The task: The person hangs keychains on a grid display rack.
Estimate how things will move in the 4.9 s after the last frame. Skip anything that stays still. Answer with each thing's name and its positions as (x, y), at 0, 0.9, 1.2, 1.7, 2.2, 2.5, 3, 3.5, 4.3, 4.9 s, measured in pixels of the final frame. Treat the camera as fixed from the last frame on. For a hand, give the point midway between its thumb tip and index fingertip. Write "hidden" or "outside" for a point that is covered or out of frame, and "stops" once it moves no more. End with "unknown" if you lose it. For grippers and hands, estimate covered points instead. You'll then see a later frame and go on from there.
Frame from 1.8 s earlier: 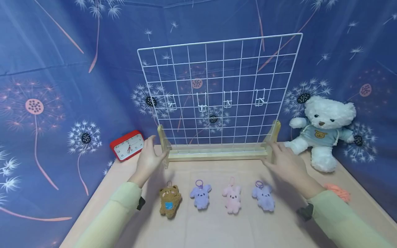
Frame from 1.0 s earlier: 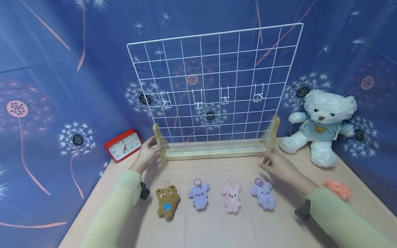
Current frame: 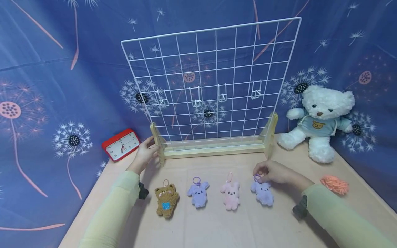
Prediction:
purple bunny plush keychain: (263, 192) (262, 192) (262, 192) (262, 191) (257, 175) (255, 167) (254, 150) (258, 137) (261, 120) (260, 112)
right hand: (260, 181) (262, 180) (263, 179) (265, 171) (264, 160) (262, 151) (262, 135) (267, 119) (271, 95) (270, 87)

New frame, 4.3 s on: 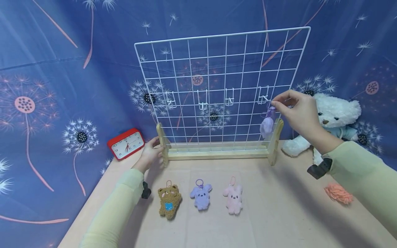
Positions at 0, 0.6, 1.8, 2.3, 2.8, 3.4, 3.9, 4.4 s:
purple bunny plush keychain: (267, 125) (267, 117) (260, 118) stops
right hand: (278, 101) (278, 93) (273, 95) (282, 97) (277, 113) (255, 140) (240, 162) (238, 175)

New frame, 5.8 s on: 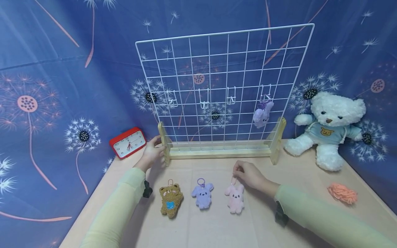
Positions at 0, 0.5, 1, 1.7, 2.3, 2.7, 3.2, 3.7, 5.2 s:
pink bunny plush keychain: (235, 198) (235, 198) (236, 194) (234, 179) (228, 167) (226, 157) (229, 141) (229, 132) (229, 123)
right hand: (238, 175) (236, 176) (236, 169) (235, 157) (230, 146) (228, 135) (232, 117) (232, 105) (235, 95)

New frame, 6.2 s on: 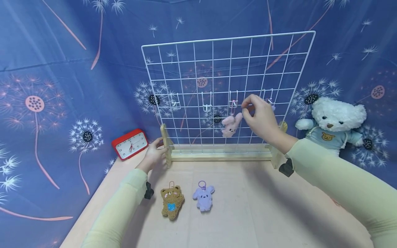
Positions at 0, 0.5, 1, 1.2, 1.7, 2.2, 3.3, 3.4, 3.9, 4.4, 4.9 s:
right hand: (249, 107) (248, 125) (237, 143) (231, 149) (219, 160) (210, 172) (205, 186) (205, 186) (205, 183) (206, 180) (206, 177)

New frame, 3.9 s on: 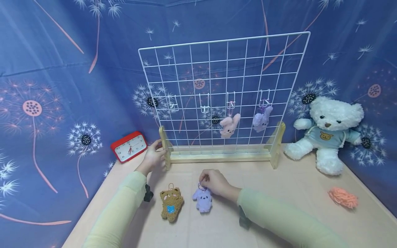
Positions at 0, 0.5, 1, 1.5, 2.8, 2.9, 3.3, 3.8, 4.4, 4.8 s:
purple floppy-eared puppy keychain: (203, 200) (203, 199) (203, 197) (203, 188) (201, 160) (201, 160) (201, 150) (203, 143) (201, 134) (200, 132)
right hand: (204, 185) (205, 182) (205, 178) (204, 172) (203, 146) (202, 144) (203, 135) (206, 125) (210, 115) (210, 112)

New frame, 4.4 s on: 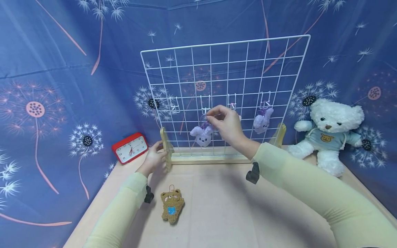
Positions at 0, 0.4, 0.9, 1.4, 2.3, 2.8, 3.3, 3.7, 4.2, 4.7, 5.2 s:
purple floppy-eared puppy keychain: (202, 136) (201, 133) (200, 130) (202, 127) (206, 126) stops
right hand: (211, 116) (211, 114) (211, 113) (211, 112) (197, 136) (182, 164) (176, 179) (176, 179) (175, 185) (172, 188) (173, 188)

